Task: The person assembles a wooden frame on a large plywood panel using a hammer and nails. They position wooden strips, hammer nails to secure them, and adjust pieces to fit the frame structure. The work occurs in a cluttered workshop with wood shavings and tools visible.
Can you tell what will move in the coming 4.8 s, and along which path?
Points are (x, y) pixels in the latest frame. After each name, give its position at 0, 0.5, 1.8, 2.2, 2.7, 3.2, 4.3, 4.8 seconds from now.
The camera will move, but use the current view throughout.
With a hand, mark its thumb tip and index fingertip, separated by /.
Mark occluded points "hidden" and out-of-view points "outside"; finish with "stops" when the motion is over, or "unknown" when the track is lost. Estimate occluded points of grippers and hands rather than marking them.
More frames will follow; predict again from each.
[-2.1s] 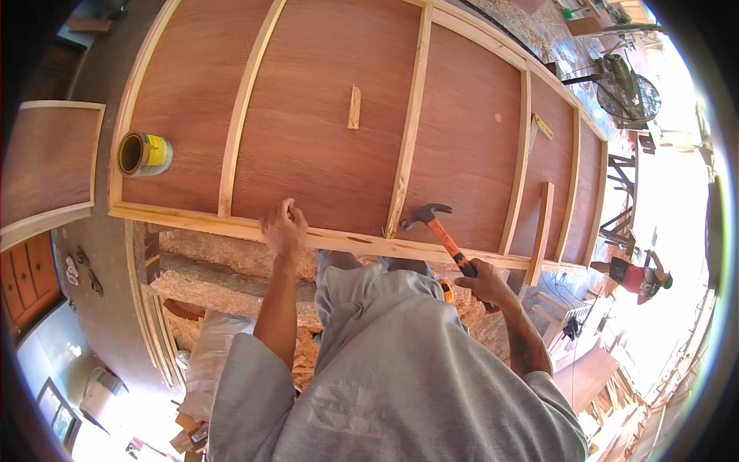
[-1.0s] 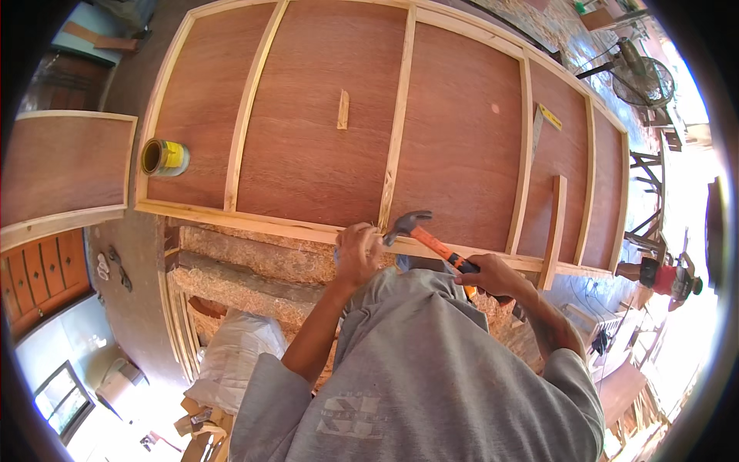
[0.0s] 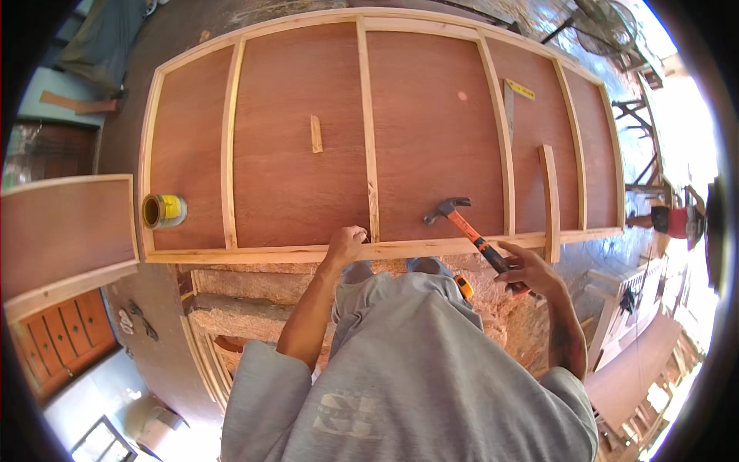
claw hammer with orange and black handle: (473, 236) (407, 192) hidden (469, 189) (486, 213) stops
left hand: (364, 234)/(365, 231) (311, 230)/(306, 220) (304, 234)/(279, 233) (312, 249)/(324, 249) (305, 247)/(312, 254) (309, 247)/(324, 249) unknown
right hand: (504, 271)/(501, 247) (380, 192)/(388, 180) (305, 206)/(303, 200) (461, 138)/(462, 139) (549, 226)/(549, 232) (415, 210)/(424, 200) (459, 242)/(444, 243) (459, 244)/(445, 241)

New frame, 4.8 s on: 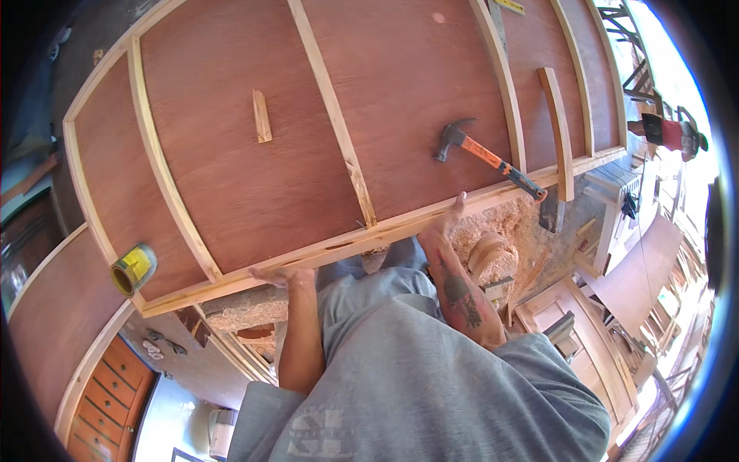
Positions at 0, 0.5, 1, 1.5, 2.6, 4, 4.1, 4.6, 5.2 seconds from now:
claw hammer with orange and black handle: (488, 157) (488, 157) (488, 157) (488, 157) (488, 157) (443, 241) (485, 235) (453, 237) (459, 235)
long wooden strip with split end: (333, 107) (333, 107) (333, 107) (333, 107) (339, 84) (322, 74) stops
left hand: (248, 271)/(263, 246) (247, 269)/(262, 248) (246, 268)/(267, 251) (279, 241)/(288, 246) (354, 162)/(349, 162) (350, 150)/(336, 154) (348, 151)/(334, 156) (341, 155)/(327, 167) (348, 151)/(340, 156)
right hand: (462, 193)/(443, 187) (462, 193)/(444, 193) (462, 193)/(443, 187) (460, 196)/(437, 186) (418, 191)/(407, 203) (444, 246)/(440, 250) (474, 230)/(468, 237) (438, 238)/(433, 244) (455, 237)/(449, 241)

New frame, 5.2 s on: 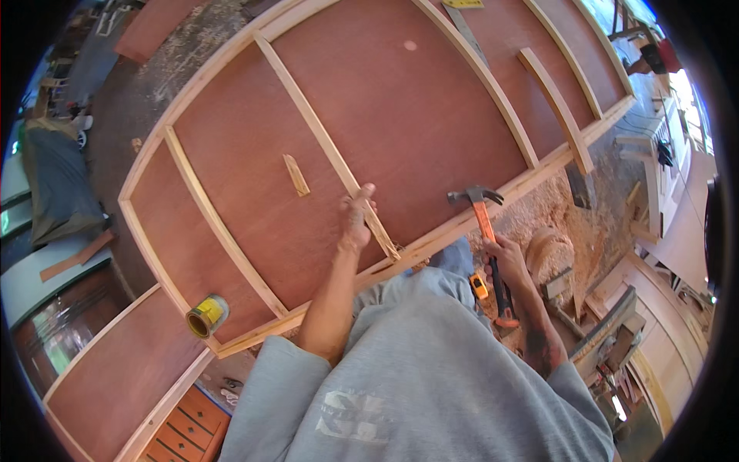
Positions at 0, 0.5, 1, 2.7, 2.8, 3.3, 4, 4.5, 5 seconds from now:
claw hammer with orange and black handle: (488, 237) (487, 211) (489, 204) (494, 207) (494, 204) (494, 204) (489, 206) (482, 203) (491, 193)
long wooden strip with split end: (323, 139) (315, 136) (294, 136) (385, 77) (318, 128) (183, 149) (281, 146) (234, 140) (237, 214)
left hand: (371, 188)/(367, 194) (364, 197)/(362, 206) (341, 215)/(334, 226) (445, 94)/(444, 102) (372, 189)/(370, 195) (169, 226)/(166, 227) (335, 190)/(336, 197) (312, 255)/(304, 260) (292, 274)/(289, 278)
right hand: (484, 240)/(481, 245) (491, 230)/(496, 217) (498, 222)/(501, 210) (496, 220)/(495, 212) (500, 218)/(499, 209) (499, 215)/(500, 210) (488, 217)/(491, 210) (486, 217)/(490, 209) (497, 208)/(501, 194)

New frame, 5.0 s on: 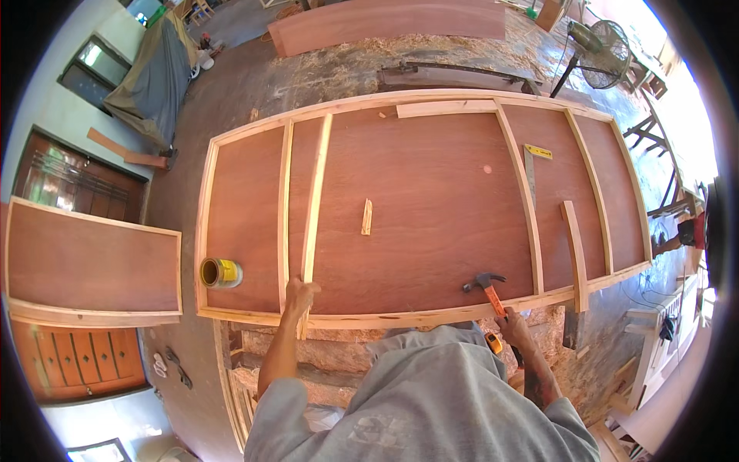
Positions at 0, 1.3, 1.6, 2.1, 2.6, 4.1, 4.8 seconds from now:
claw hammer with orange and black handle: (498, 306) (404, 261) (405, 275) (418, 265) (492, 259) (388, 274) (571, 243)
long wooden strip with split end: (314, 214) (256, 207) stops
left hand: (317, 286)/(313, 288) (410, 281)/(410, 278) (315, 317)/(305, 332) (318, 309)/(307, 331) (317, 319)/(323, 329) (349, 332)/(333, 340) (334, 312)/(341, 321)
right hand: (497, 319)/(504, 311) (375, 245)/(393, 249) (372, 266)/(385, 266) (393, 245)/(398, 248) (483, 225)/(480, 239) (366, 271)/(377, 272) (591, 218)/(590, 222)

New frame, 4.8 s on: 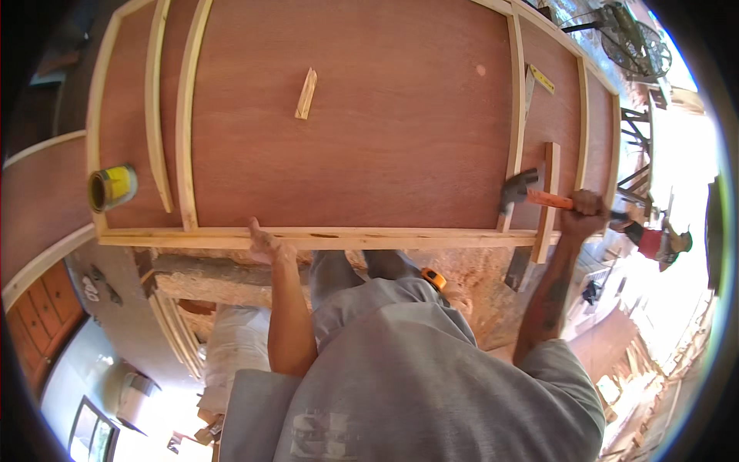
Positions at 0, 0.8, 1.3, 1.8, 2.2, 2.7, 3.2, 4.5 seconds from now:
claw hammer with orange and black handle: (560, 202) (559, 273) (525, 260) (467, 293) (421, 333) (398, 301) (387, 297) (422, 297)
left hand: (251, 216)/(260, 224) (472, 267)/(469, 256) (466, 261)/(455, 249) (425, 233)/(418, 231) (418, 294)/(425, 276) (263, 224)/(275, 216) (262, 226)/(263, 222) (269, 241)/(281, 220)
right hand: (594, 193)/(587, 193) (585, 266)/(578, 276) (533, 248)/(538, 257) (458, 326)/(462, 295) (416, 329)/(422, 313) (390, 284)/(395, 288) (362, 267)/(361, 271) (414, 288)/(417, 288)

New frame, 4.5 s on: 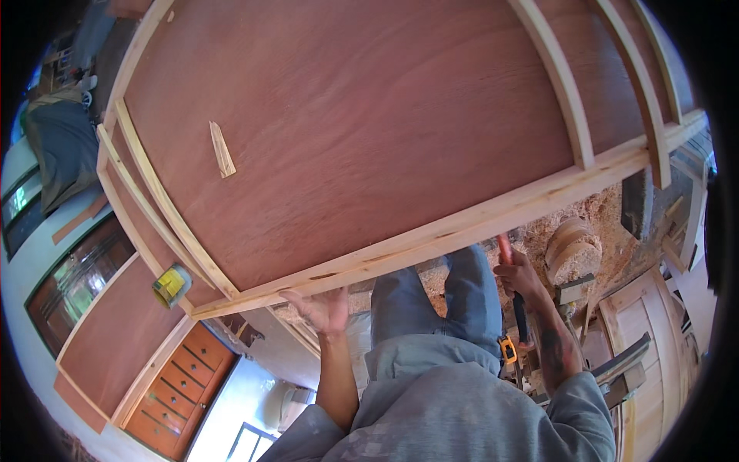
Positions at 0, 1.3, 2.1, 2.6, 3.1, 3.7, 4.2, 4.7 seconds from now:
claw hammer with orange and black handle: (512, 277) (550, 313) (484, 349) (447, 370) (384, 365) (390, 347) (341, 330) (393, 356)
left hand: (284, 293)/(303, 258) (292, 252)/(303, 236) (450, 199)/(447, 196) outside outside (618, 388)/(618, 384) (598, 368)/(598, 365) (607, 385)/(608, 384)
right hand: (497, 269)/(503, 267) (538, 304)/(543, 310) (474, 344)/(474, 348) (441, 360)/(439, 363) (376, 358)/(372, 365) (394, 338)/(382, 341) (348, 322)/(341, 321) (395, 350)/(393, 350)

